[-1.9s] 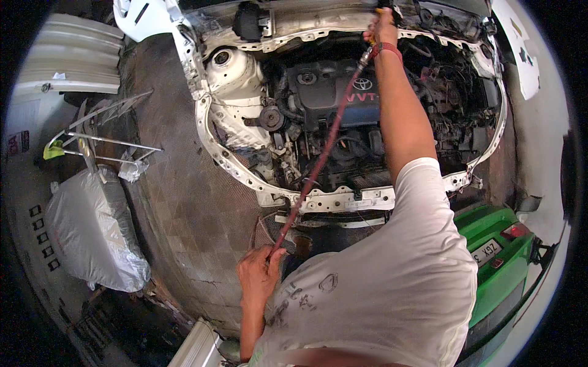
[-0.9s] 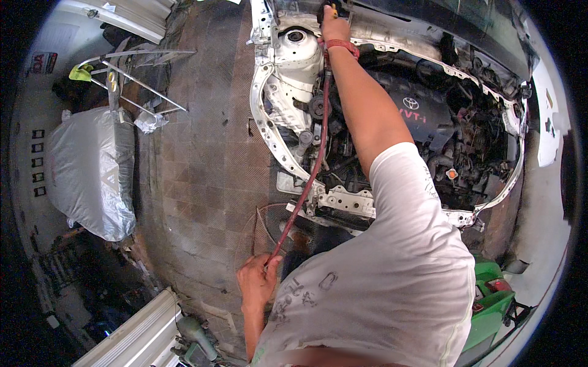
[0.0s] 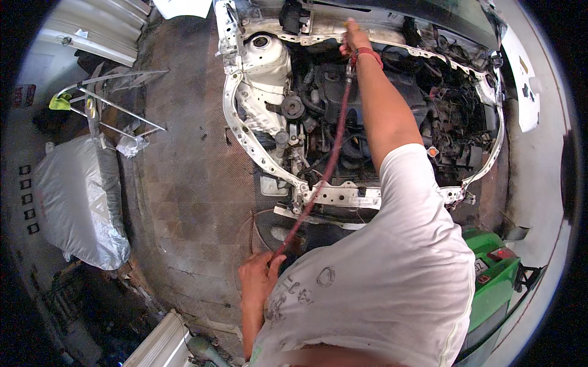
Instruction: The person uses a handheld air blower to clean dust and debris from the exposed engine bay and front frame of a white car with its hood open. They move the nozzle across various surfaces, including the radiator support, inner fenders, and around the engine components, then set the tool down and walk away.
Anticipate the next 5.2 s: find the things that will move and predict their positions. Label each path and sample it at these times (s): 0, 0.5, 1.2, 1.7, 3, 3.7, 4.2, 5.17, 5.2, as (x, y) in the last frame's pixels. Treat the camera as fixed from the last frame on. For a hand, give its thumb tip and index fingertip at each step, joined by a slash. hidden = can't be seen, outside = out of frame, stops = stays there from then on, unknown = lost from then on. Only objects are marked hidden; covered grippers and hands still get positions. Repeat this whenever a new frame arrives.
yellow air blow gun: (350, 29) (292, 33) (275, 29) (322, 29) (424, 56) hidden hidden (295, 18) (297, 17)
red air hose: (332, 165) (322, 179) (320, 193) (332, 188) (366, 186) (191, 196) (162, 191) (174, 112) (176, 103)
left hand: (284, 258)/(275, 257) (281, 263)/(271, 266) (284, 262)/(276, 262) (291, 258)/(282, 258) (287, 242)/(278, 240) (177, 238)/(181, 237) (155, 219)/(160, 218) (122, 127)/(123, 126) (122, 121)/(123, 121)
right hand: (345, 18)/(340, 36) (286, 26)/(289, 46) (267, 26)/(285, 37) (316, 24)/(328, 40) (426, 47)/(418, 55) (166, 155)/(184, 157) (135, 169)/(154, 170) (287, 11)/(283, 31) (287, 9)/(283, 28)

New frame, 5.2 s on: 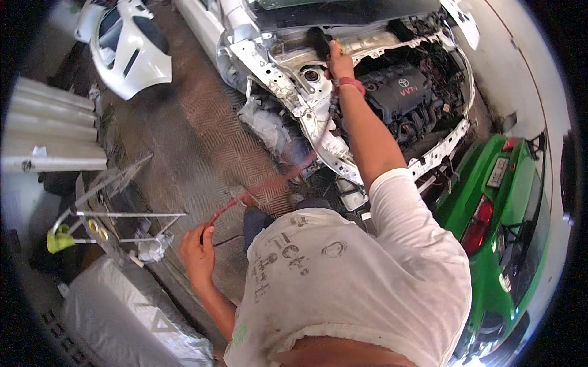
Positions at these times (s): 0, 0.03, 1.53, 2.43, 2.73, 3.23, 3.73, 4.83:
yellow air blow gun: (337, 48) (339, 46) (318, 60) (345, 55) (376, 41) (423, 34) (438, 38) (395, 55)
red air hose: (280, 179) (276, 169) (260, 158) (297, 151) (306, 130) (336, 99) (348, 90) (326, 138)
left hand: (214, 230)/(208, 229) (208, 224)/(202, 223) (202, 146)/(198, 145) (244, 145)/(234, 144) (252, 149)/(243, 147) (263, 150)/(256, 144) (272, 146)/(270, 136) (239, 153)/(236, 148)
right hand: (328, 42)/(325, 62) (327, 41)/(325, 60) (306, 55)/(319, 74) (344, 48)/(346, 65) (371, 35)/(374, 51) (423, 26)/(417, 38) (438, 29)/(423, 36) (396, 44)/(388, 61)

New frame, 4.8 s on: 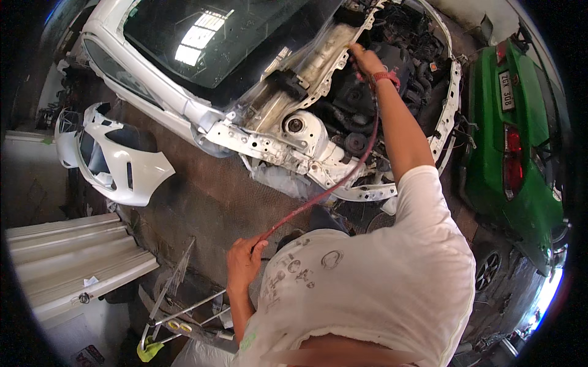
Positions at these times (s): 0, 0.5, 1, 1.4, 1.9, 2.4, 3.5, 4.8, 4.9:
yellow air blow gun: (356, 50) (296, 101) (278, 142) (282, 168) (238, 174) (287, 178) (272, 186) (394, 222) (388, 215)
red air hose: (335, 186) (306, 228) (274, 263) (263, 274) (243, 267) (233, 264) (235, 264) (295, 252) (301, 260)
left hand: (267, 242)/(263, 236) (245, 254)/(241, 250) (221, 269)/(221, 263) (212, 271)/(211, 265) (203, 269)/(203, 263) (186, 267)/(186, 263) (193, 267)/(192, 262) (238, 259)/(234, 252) (248, 256)/(242, 249)
right hand: (351, 40)/(353, 60) (288, 104)/(301, 118) (268, 140)/(286, 142) (274, 165)/(292, 166) (228, 182)/(248, 179) (273, 177)/(281, 183) (263, 189)/(274, 190) (393, 216)/(378, 219) (395, 213)/(381, 217)

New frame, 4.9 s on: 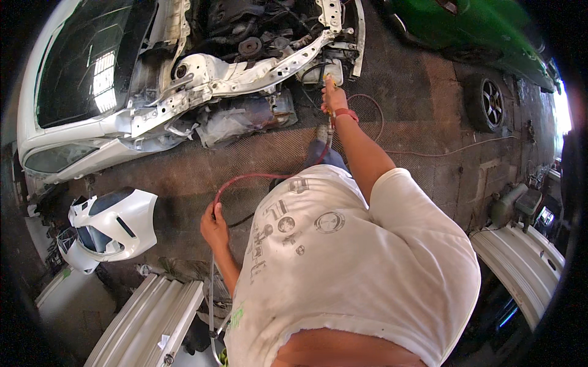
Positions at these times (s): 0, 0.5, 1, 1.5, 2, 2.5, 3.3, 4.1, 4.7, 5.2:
yellow air blow gun: (330, 83) (333, 52) (341, 35) (342, 23) outside outside (339, 30) (337, 69) (361, 68) (379, 21)
red air hose: (271, 175) (286, 144) (287, 141) (295, 131) (322, 75) (333, 45) (381, 86) (382, 145) (407, 134) (429, 84)
left hand: (217, 203)/(214, 203) (234, 190)/(230, 191) (232, 173)/(228, 172) (231, 167)/(227, 164) (269, 126)/(263, 129) (293, 101)/(284, 107) (325, 93)/(317, 97) (355, 174)/(346, 173) (386, 159)/(375, 159) (415, 96)/(403, 101)
right hand: (332, 75)/(325, 90) (325, 49)/(321, 66) (340, 25)/(336, 46) (334, 17)/(337, 39) outside/(335, 4) outside (335, 24)/(350, 38) (335, 75)/(345, 71) (360, 71)/(368, 69) (381, 25)/(383, 28)

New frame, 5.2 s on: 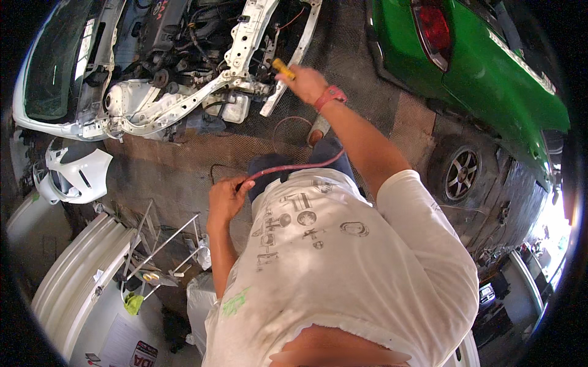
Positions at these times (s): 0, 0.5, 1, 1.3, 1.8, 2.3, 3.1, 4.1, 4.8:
yellow air blow gun: (284, 70) (286, 90) (260, 54) outside outside outside outside outside outside
red air hose: (299, 167) (286, 153) (263, 132) (263, 107) (276, 100) (289, 94) outside outside outside
left hand: (253, 183)/(247, 180) (271, 161)/(266, 160) (248, 139)/(245, 140) (239, 121)/(235, 127) (285, 61)/(278, 73) (278, 124)/(282, 131) (313, 63)/(318, 72) (311, 39)/(317, 52) (322, 36)/(326, 51)
right hand: (275, 79)/(292, 76) (281, 97)/(298, 92) (253, 61)/(271, 58) outside/(265, 1) outside outside outside outside outside

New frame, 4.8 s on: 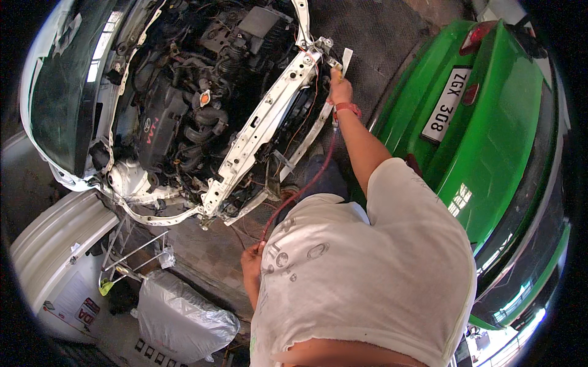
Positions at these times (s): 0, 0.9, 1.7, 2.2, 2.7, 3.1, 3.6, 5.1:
yellow air blow gun: (335, 72) (322, 82) (267, 164) (311, 113) (263, 144) (279, 70) (180, 187) outside
red air hose: (308, 185) (318, 192) (310, 208) (302, 212) (301, 206) (282, 198) (267, 227) (242, 122)
left hand: (262, 242)/(265, 244) (275, 241)/(276, 241) (278, 249)/(279, 246) (271, 252)/(269, 245) (272, 248)/(271, 242) (265, 252)/(270, 256) (276, 265)/(283, 265) (245, 218)/(247, 214)
right hand: (333, 66)/(331, 82) (316, 79)/(325, 95) (263, 173)/(278, 161) (300, 119)/(318, 121) (260, 152)/(277, 141) (271, 67)/(277, 83) (176, 194)/(195, 191) outside

